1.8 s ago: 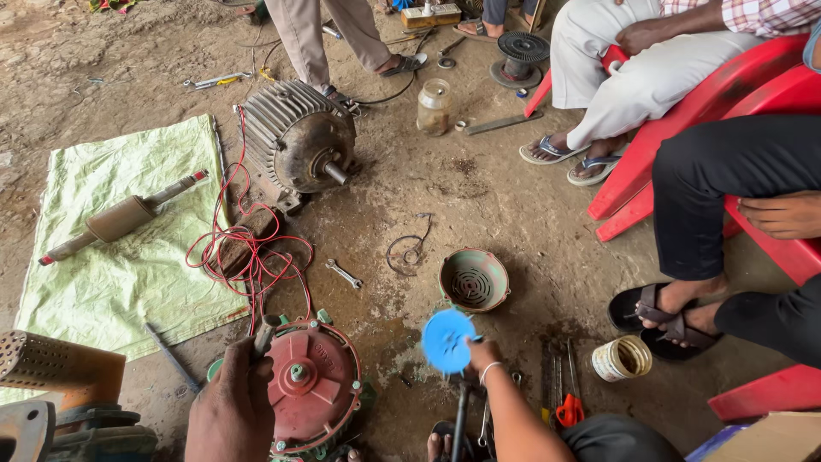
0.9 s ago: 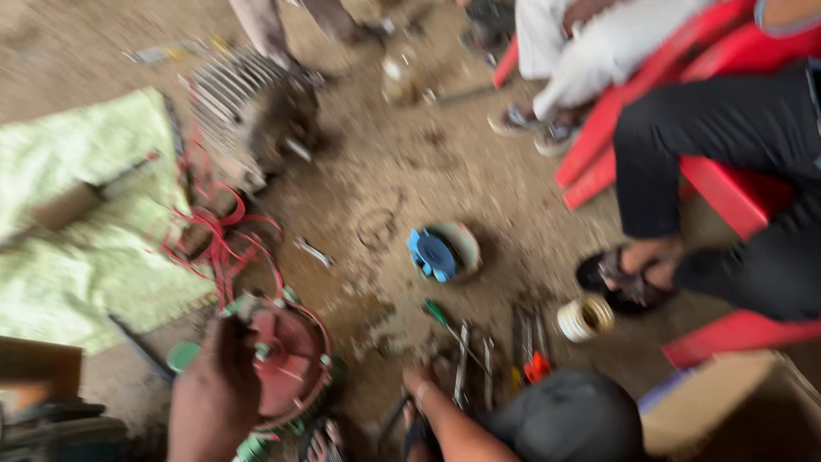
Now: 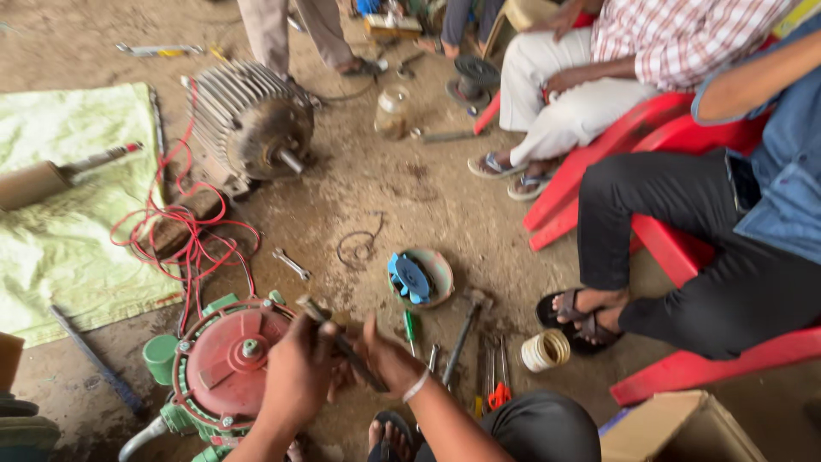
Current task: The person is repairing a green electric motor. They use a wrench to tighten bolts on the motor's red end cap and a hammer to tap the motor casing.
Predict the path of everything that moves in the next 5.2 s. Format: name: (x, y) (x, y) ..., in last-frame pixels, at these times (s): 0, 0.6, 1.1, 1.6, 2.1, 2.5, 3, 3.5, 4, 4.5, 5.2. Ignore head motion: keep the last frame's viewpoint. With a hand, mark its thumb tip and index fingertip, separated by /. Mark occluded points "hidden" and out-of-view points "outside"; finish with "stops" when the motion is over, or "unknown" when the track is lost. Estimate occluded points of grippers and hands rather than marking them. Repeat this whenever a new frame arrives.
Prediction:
short steel chisel: (344, 344) (472, 329) (433, 327) stops
long silver ring wrench: hidden hidden hidden hidden hidden hidden hidden hidden (134, 360) (222, 326) (249, 368)
left hand: (327, 325)/(323, 319) (245, 307)/(241, 284) (230, 305)/(217, 283) outside (103, 333)/(66, 306) (117, 378)/(98, 348) (73, 423)/(54, 396) (65, 423)/(53, 397) (71, 361)/(72, 339) (223, 362)/(222, 362) (177, 369)/(180, 368)
right hand: (369, 328)/(338, 332) (442, 342)/(444, 344) (475, 216)/(476, 219) (341, 231)/(342, 226) (399, 223)/(399, 223) (401, 206)/(403, 208) (430, 184)/(412, 197) (441, 187)/(420, 194) (412, 196)/(416, 199) (478, 228)/(481, 222) (483, 239)/(476, 221)

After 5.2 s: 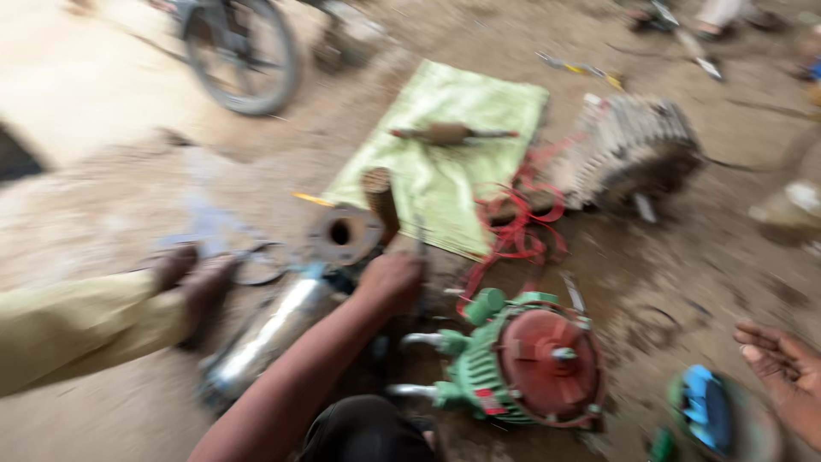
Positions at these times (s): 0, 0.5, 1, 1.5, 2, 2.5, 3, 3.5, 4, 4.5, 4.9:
long silver ring wrench: (437, 310) (480, 386) (463, 364) (531, 349) (456, 399) (447, 410) (459, 378) (463, 375) (463, 371) (468, 376) (470, 373)
left hand: (411, 282)/(410, 281) (474, 344)/(474, 325) (442, 313)/(442, 302) (472, 365)/(474, 355) (443, 342)/(439, 340) (438, 341)/(440, 339) (447, 350)/(411, 284) (448, 348)/(412, 284) (448, 343)/(411, 280) stops
right hand: (739, 349)/(736, 325) (505, 417)/(493, 400) (482, 411)/(473, 396) (563, 381)/(551, 363) (455, 379)/(446, 395) (445, 381)/(436, 397) (458, 377)/(451, 387) (466, 393)/(469, 389) (479, 403)/(477, 386) (482, 402)/(486, 390) (494, 425)/(488, 379)

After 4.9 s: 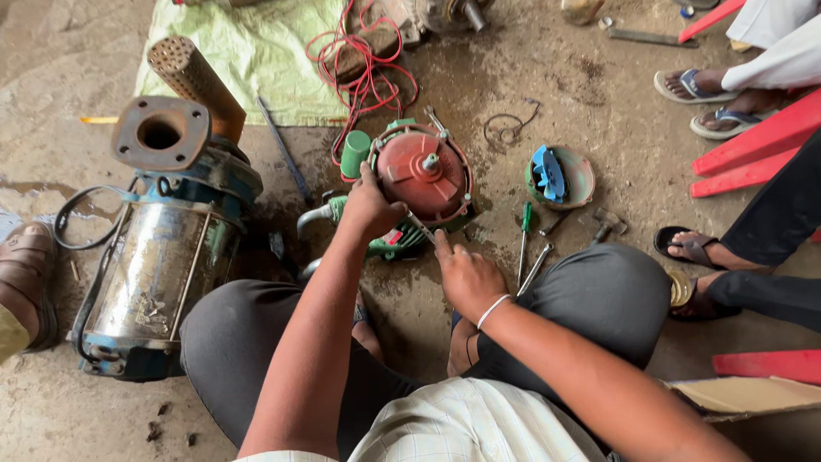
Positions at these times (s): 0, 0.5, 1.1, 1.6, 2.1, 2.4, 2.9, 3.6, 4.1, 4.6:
long silver ring wrench: (427, 232) (438, 230) (436, 238) (436, 232) (434, 227) (434, 224) (442, 183) (459, 172) (464, 247) (524, 244)
right hand: (455, 267)/(444, 231) (466, 255)/(454, 223) (450, 260)/(448, 235) (459, 266)/(445, 226) (460, 258)/(441, 223) (466, 250)/(442, 219) (496, 78)/(486, 92) (487, 140)/(471, 157) (487, 176)/(459, 188) (542, 174)/(509, 182)

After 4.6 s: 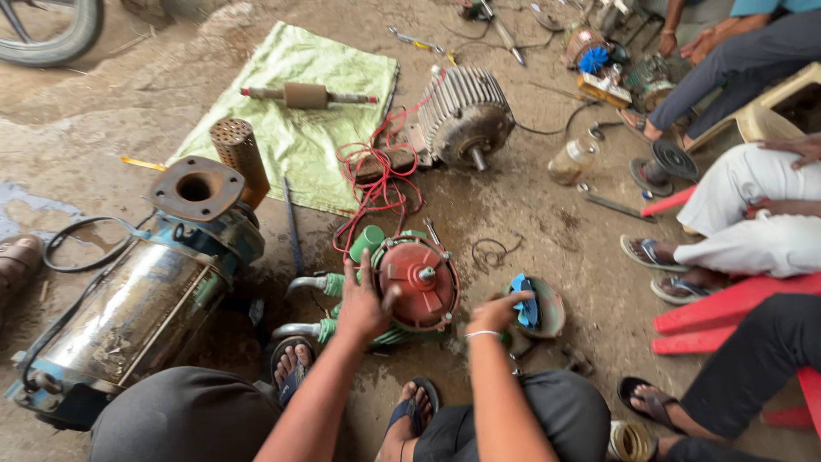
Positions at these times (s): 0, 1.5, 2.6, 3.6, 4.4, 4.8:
long silver ring wrench: (504, 353) (343, 226) (374, 230) (385, 280) (412, 281) (395, 282)
left hand: (398, 290)/(360, 250) (384, 232)/(384, 231) (368, 233)/(351, 238) (388, 294)/(373, 277) (424, 296)/(426, 300) (400, 298)/(401, 304)
right hand: (528, 288)/(496, 290) (400, 241)/(400, 234) (474, 288)/(473, 288) (468, 286)/(468, 284) (479, 292)/(467, 293) (481, 287)/(472, 287)

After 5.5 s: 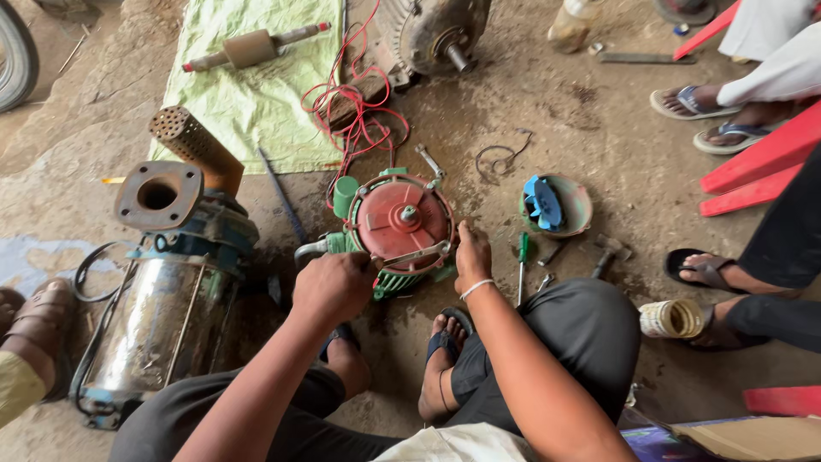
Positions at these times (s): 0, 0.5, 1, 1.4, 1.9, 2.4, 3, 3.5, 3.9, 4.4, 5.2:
long silver ring wrench: (402, 259) (395, 255) (408, 271) (406, 270) (416, 288) (428, 299) (460, 311) (448, 276) (469, 239) (470, 248) (482, 217)
left hand: (377, 264)/(368, 267) (381, 252)/(366, 265) (389, 282)/(380, 294) (396, 277)/(388, 285) (413, 294)/(403, 308) (423, 311)/(413, 342) (469, 311)/(487, 323) (370, 194)/(361, 188) (374, 204)/(368, 191) (401, 196)/(401, 172) (416, 196)/(418, 191)
right hand: (467, 223)/(460, 227) (448, 242)/(450, 234) (440, 244)/(448, 231) (439, 244)/(447, 233) (449, 220)/(431, 217) (450, 216)/(438, 226) (478, 215)/(469, 229) (440, 283)/(452, 283) (460, 233)/(462, 231) (463, 265)/(469, 237) (484, 216)/(490, 225)

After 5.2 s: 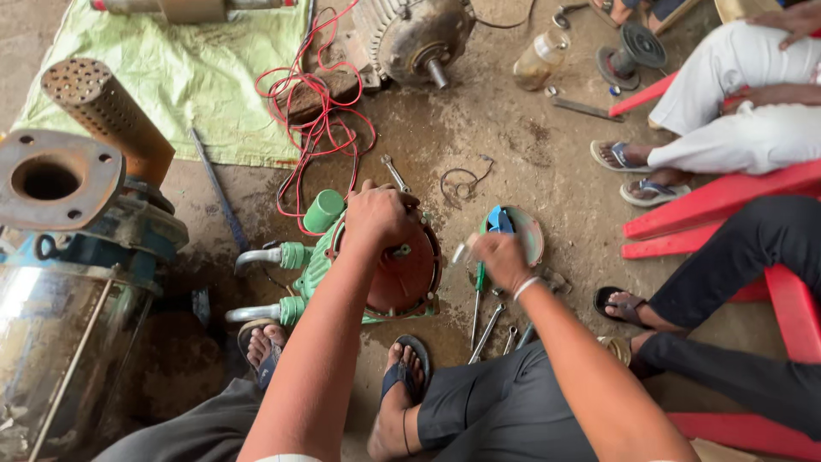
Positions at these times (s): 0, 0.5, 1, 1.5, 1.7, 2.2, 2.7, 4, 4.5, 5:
long silver ring wrench: (470, 244) (449, 258) (449, 250) (453, 256) (456, 253) (470, 245) (434, 207) (368, 204) (371, 204) (562, 120)
left hand: (412, 217)/(412, 210) (423, 214)/(408, 206) (426, 221)/(408, 206) (424, 213)/(402, 194) (430, 214)/(409, 205) (432, 221)/(408, 210) (436, 244)/(410, 231) (354, 233)/(352, 212) stops
right hand: (474, 244)/(476, 253) (443, 248)/(447, 255) (445, 242)/(439, 246) (452, 263)/(461, 262) (455, 262)/(467, 257) (473, 259)/(481, 251) (424, 131)/(429, 142) (367, 207)/(360, 202) (370, 192)/(363, 199) (623, 71)/(569, 117)

